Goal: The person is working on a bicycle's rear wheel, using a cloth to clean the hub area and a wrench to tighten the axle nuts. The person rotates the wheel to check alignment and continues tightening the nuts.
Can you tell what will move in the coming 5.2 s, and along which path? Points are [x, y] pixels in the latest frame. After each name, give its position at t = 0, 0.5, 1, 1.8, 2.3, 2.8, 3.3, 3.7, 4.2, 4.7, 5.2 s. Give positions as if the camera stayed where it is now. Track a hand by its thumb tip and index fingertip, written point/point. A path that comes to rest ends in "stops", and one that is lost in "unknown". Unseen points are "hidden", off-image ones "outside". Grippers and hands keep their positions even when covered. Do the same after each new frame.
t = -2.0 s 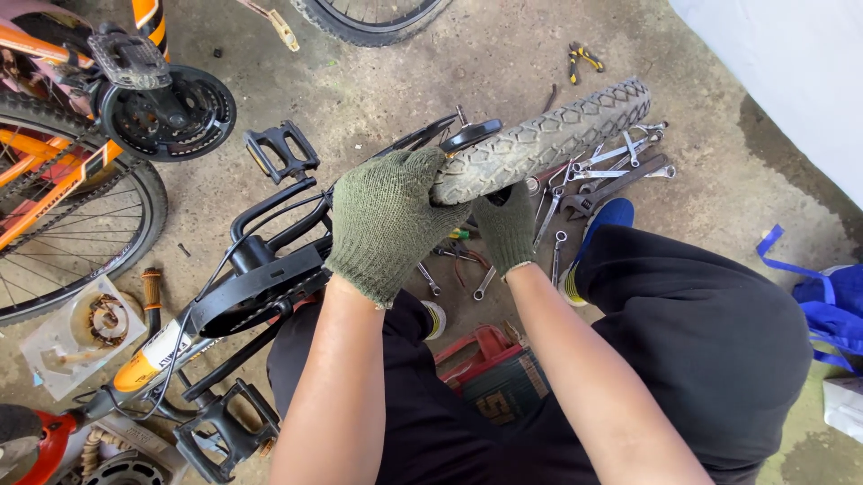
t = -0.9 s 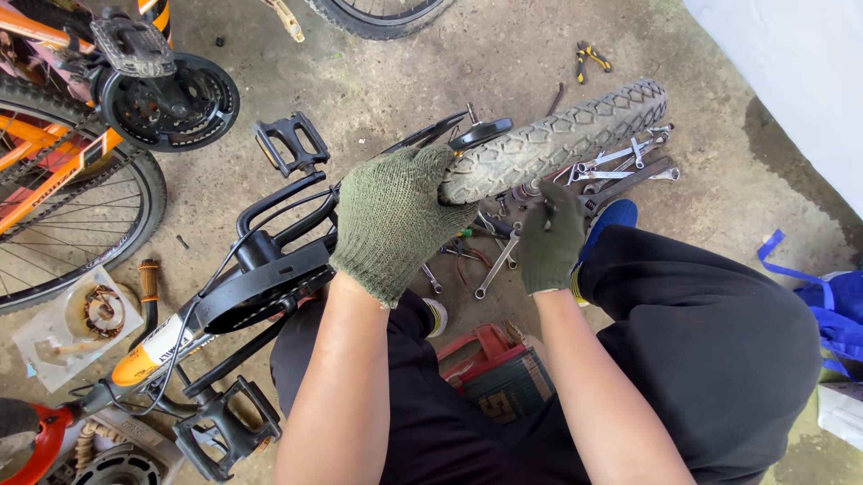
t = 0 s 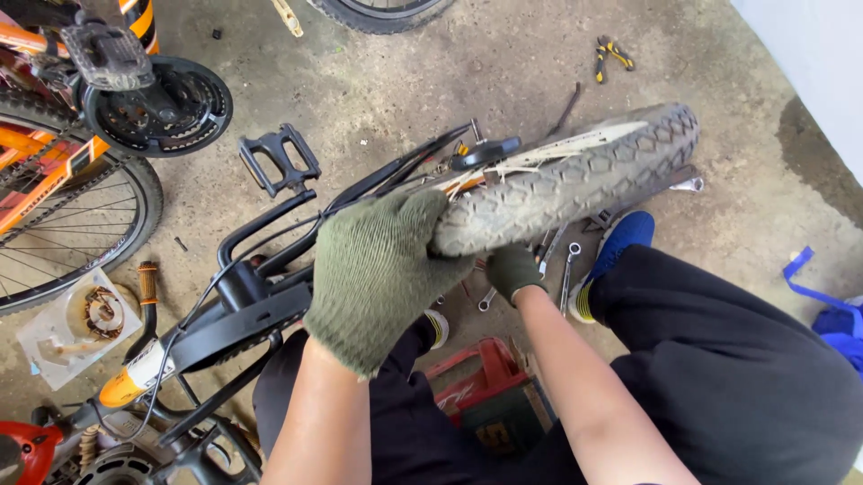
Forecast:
small bicycle wheel with grey tire and white rim: [546, 189] [536, 179] [532, 174] [542, 189] [542, 193] [543, 197] [543, 193] [545, 188] [546, 194] stops
hammer with dark handle: hidden hidden hidden [511, 281] [594, 315] [573, 273] [566, 264] [562, 268] [570, 270] stops
right hand: [501, 259]/[496, 247] [481, 242]/[482, 232] [465, 242]/[472, 233] [529, 306]/[547, 287] [593, 362]/[602, 336] [599, 319]/[599, 265] [585, 310]/[585, 254] [566, 309]/[589, 279] [586, 311]/[592, 264] [587, 313]/[597, 262] [577, 307]/[592, 256]

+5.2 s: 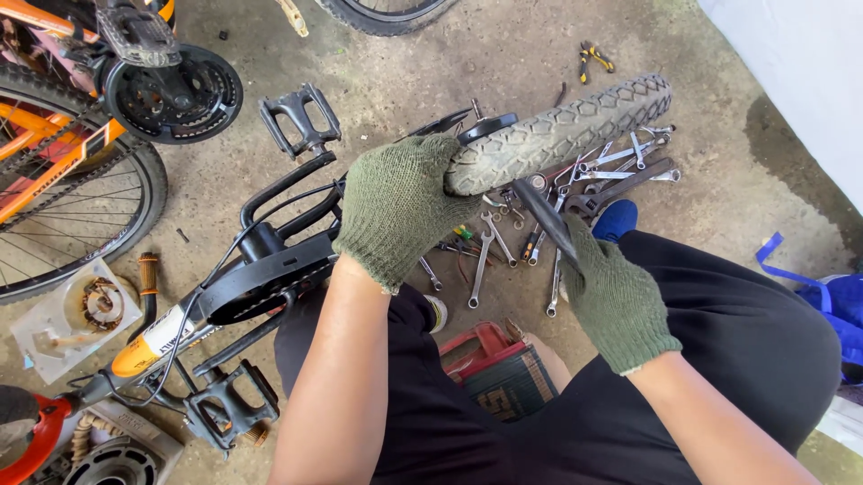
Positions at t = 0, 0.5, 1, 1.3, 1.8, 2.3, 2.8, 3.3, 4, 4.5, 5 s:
hammer with dark handle: [557, 233] [552, 233] [553, 228] [556, 231] [562, 286] [560, 275] [563, 257] [567, 266] [626, 244] [586, 265] [603, 256]
left hand: [475, 190]/[455, 162] [477, 191]/[453, 169] [473, 185]/[446, 166] [475, 191]/[449, 164] [480, 185]/[454, 165] [479, 184]/[453, 167] [479, 187]/[455, 170] [477, 187]/[455, 168] [481, 203]/[450, 181] stops
right hand: [564, 265]/[576, 217] [563, 265]/[579, 223] [567, 265]/[571, 219] [558, 268]/[583, 253] [542, 314]/[550, 285] [545, 302]/[556, 269] [553, 279]/[565, 253] [573, 260]/[564, 269] [621, 207]/[599, 233] [573, 209]/[571, 273] [611, 231]/[590, 250]

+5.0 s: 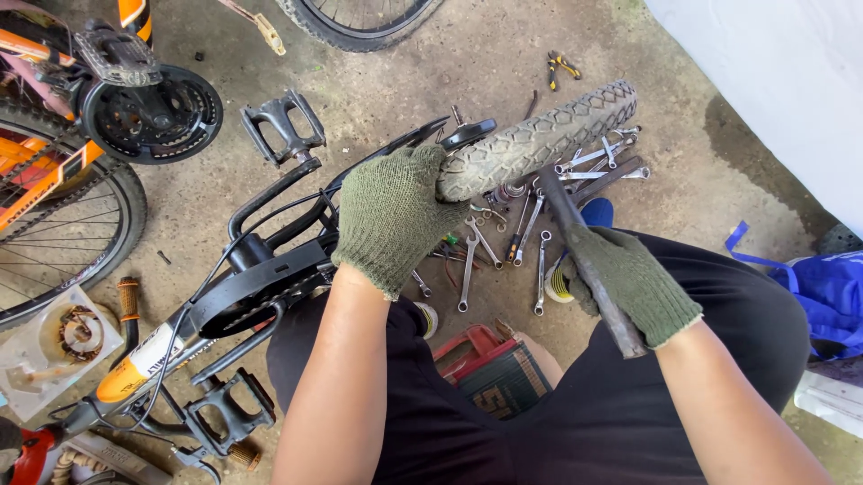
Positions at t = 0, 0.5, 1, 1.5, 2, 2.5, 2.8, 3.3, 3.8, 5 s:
hammer with dark handle: [580, 247] [603, 234] [604, 228] [536, 246] [467, 243] [438, 262] stops
right hand: [588, 227]/[570, 247] [588, 220]/[575, 241] [600, 204]/[577, 218] [526, 242]/[524, 258] [454, 253]/[463, 249] [497, 210]/[512, 185] [481, 195]/[491, 179] [465, 195]/[495, 172] [465, 195]/[491, 173] [490, 192]/[494, 186]

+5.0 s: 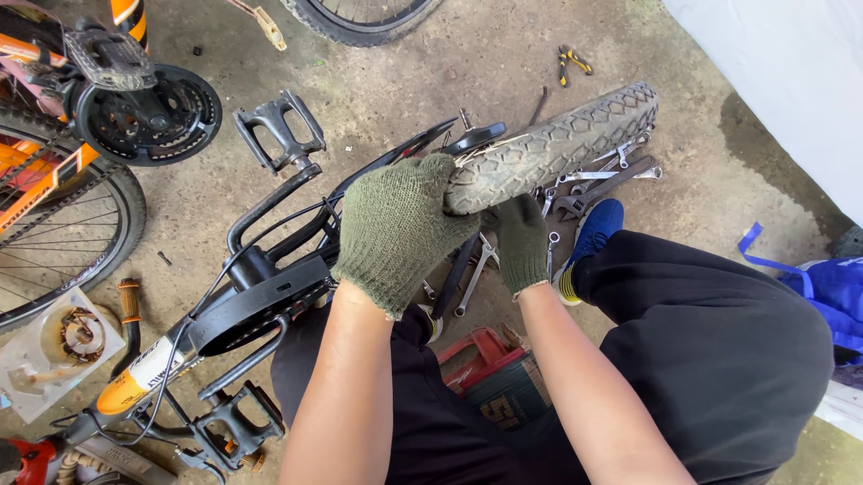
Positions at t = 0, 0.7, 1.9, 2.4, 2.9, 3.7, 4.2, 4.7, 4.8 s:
small bicycle wheel with grey tire and white rim: [533, 155] [533, 179] [533, 157] [534, 155] [537, 154] [533, 161] [532, 159] [531, 164] [530, 166]
hammer with dark handle: [454, 276] hidden [541, 301] [530, 297] [523, 276] [514, 275] [583, 284] [570, 262] [579, 233]
left hand: [478, 212]/[448, 182] [455, 204]/[431, 177] [473, 207]/[446, 193] [479, 193]/[450, 183] [482, 205]/[451, 193] [472, 212]/[444, 196] [466, 210]/[444, 192] [465, 222]/[446, 194] [468, 225]/[445, 199]
right hand: [501, 200]/[505, 193] [459, 270]/[461, 284] [547, 273]/[529, 276] [532, 260]/[511, 256] [528, 247]/[511, 247] [533, 244]/[506, 251] [563, 279]/[572, 283] [591, 284]/[575, 266] [612, 259]/[574, 247]

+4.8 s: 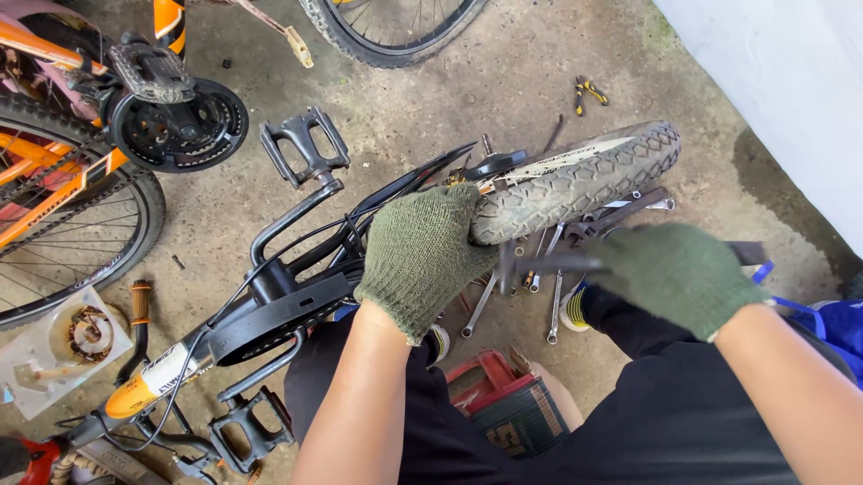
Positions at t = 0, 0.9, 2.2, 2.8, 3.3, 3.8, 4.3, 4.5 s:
small bicycle wheel with grey tire and white rim: [556, 187] [557, 183] [561, 178] stops
hammer with dark handle: [607, 259] [602, 258] [607, 256] [542, 278] [492, 286] [516, 298] stops
right hand: [630, 282]/[591, 268] [594, 274]/[584, 231] [594, 269]/[604, 239] [530, 291]/[544, 280] [491, 301]/[501, 277] [507, 212]/[525, 193] [510, 209]/[521, 203] [503, 209]/[516, 199]

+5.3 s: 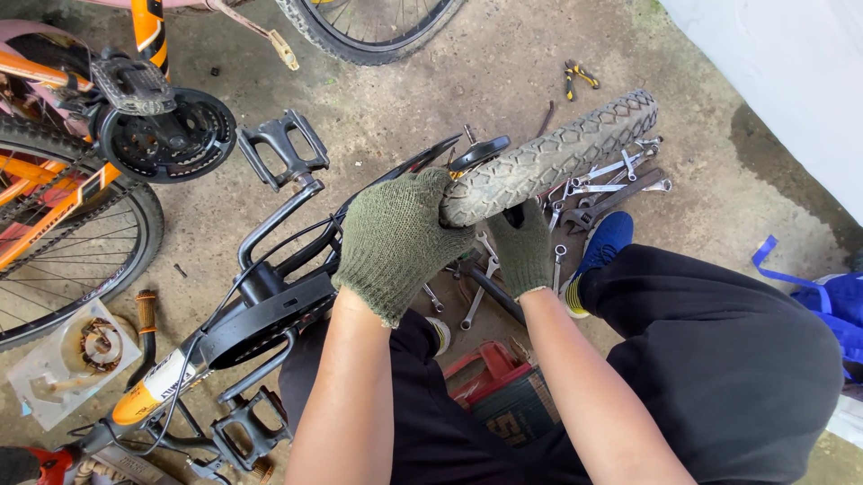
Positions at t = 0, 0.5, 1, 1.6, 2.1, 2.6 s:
small bicycle wheel with grey tire and white rim: [531, 166] [528, 163] [522, 154] stops
left hand: [471, 223]/[445, 208] [466, 223]/[441, 199] [468, 218]/[439, 183] [465, 205]/[434, 177] [466, 205]/[435, 187] [467, 204]/[435, 186]

